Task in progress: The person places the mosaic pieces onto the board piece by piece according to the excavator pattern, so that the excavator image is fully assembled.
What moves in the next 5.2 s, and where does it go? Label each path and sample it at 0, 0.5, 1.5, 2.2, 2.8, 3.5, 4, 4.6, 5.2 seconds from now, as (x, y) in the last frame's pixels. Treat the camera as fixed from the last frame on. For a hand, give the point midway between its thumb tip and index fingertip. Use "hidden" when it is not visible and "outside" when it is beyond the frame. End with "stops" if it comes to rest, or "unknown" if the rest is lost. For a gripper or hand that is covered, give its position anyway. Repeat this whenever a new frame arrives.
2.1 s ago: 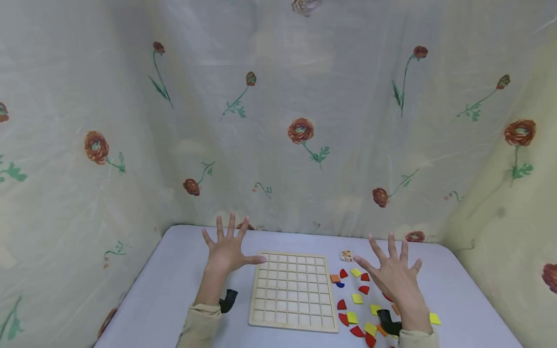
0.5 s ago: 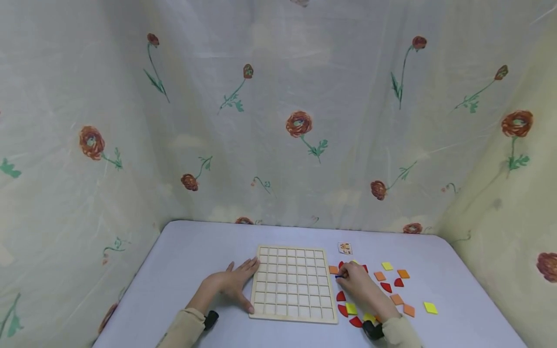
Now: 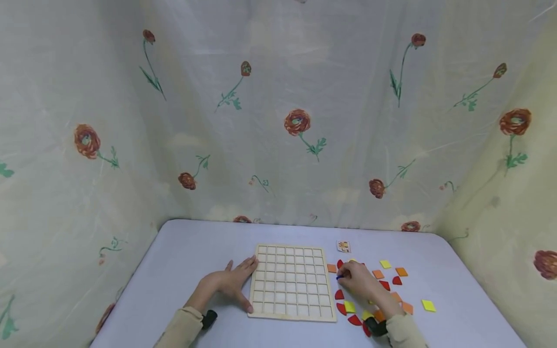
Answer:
blue semicircle piece: (339, 276) (343, 279) (326, 270) (319, 267) stops
right hand: (339, 272) (341, 273) (325, 266) (321, 263) (328, 256) (333, 262) (334, 264) (329, 268) (329, 268)

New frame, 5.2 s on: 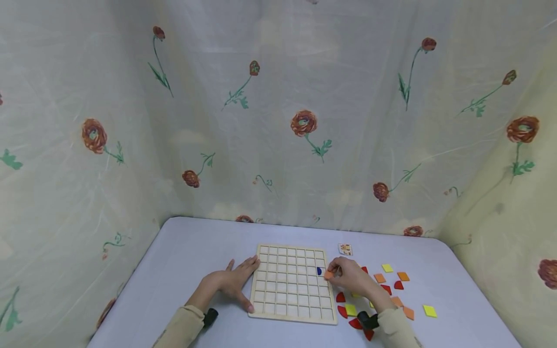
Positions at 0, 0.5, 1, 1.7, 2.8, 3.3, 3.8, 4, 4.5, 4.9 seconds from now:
yellow square tile: hidden hidden (355, 266) (340, 273) (322, 280) stops
right hand: (331, 270) (345, 265) (355, 262) (341, 268) (324, 274) (331, 266) (337, 267) (337, 269) (337, 270) (327, 265)

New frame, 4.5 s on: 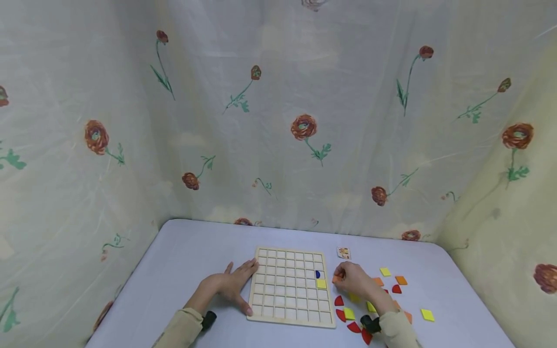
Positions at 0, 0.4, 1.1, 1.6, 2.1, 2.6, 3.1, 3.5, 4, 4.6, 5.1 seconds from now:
orange square tile: (336, 279) (325, 274) (311, 273) stops
orange square tile: (379, 281) (379, 281) (379, 281) (379, 281) (378, 281) (378, 282) (378, 282) (375, 283) (340, 281) (312, 283) (310, 282)
right hand: (336, 273) (325, 268) (312, 267) (312, 267) (346, 276) (363, 279) (376, 277) (374, 277) (340, 275) (315, 276) (315, 276)

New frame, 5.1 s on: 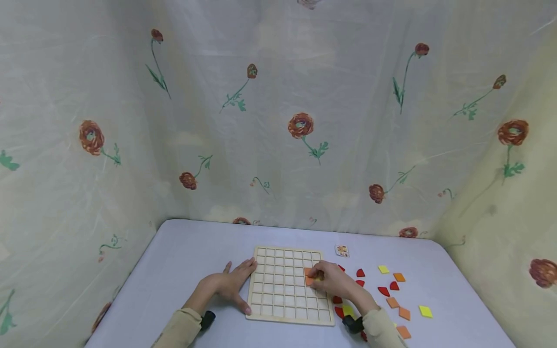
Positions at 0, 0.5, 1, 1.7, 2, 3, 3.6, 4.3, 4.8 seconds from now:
orange square tile: (392, 302) (392, 302) (392, 302) (375, 294) (332, 285) (300, 280) stops
orange square tile: (404, 313) (404, 313) (404, 313) (404, 313) (404, 313) (404, 313) (404, 313) (403, 313) (389, 305)
right hand: (313, 274) (350, 282) (387, 294) (372, 288) (333, 279) (302, 273) (334, 279) (395, 301) (385, 296)

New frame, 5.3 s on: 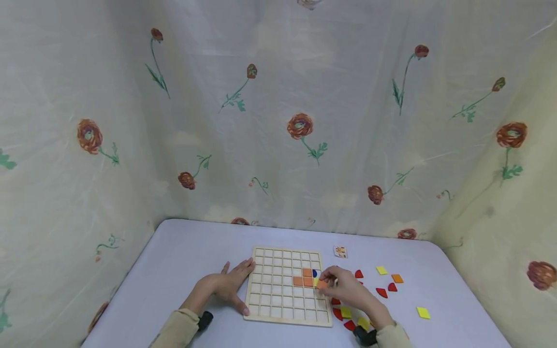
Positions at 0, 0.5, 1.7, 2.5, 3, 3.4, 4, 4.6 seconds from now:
orange square tile: (321, 284) (290, 281) stops
bright orange square tile: (397, 278) (397, 278) (397, 278) (396, 278) (394, 277) (350, 270) (292, 272) (287, 272)
right hand: (322, 278) (294, 274) (335, 263) (396, 271) (392, 270) (348, 264) (295, 265) (290, 265)

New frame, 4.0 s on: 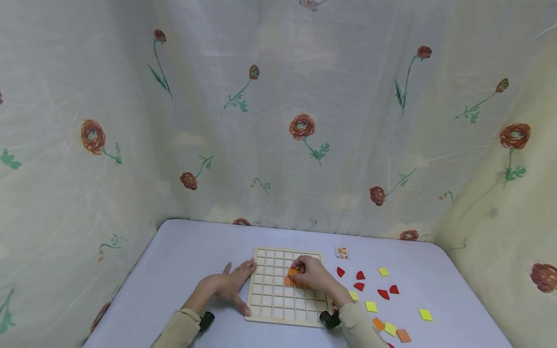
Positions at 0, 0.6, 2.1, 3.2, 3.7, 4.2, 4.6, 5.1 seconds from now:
red quarter-circle piece: (340, 272) (340, 272) (341, 272) (329, 272) (302, 272) stops
right hand: (296, 266) (292, 266) (342, 268) (331, 266) (306, 265) (303, 266) (303, 264) (343, 262)

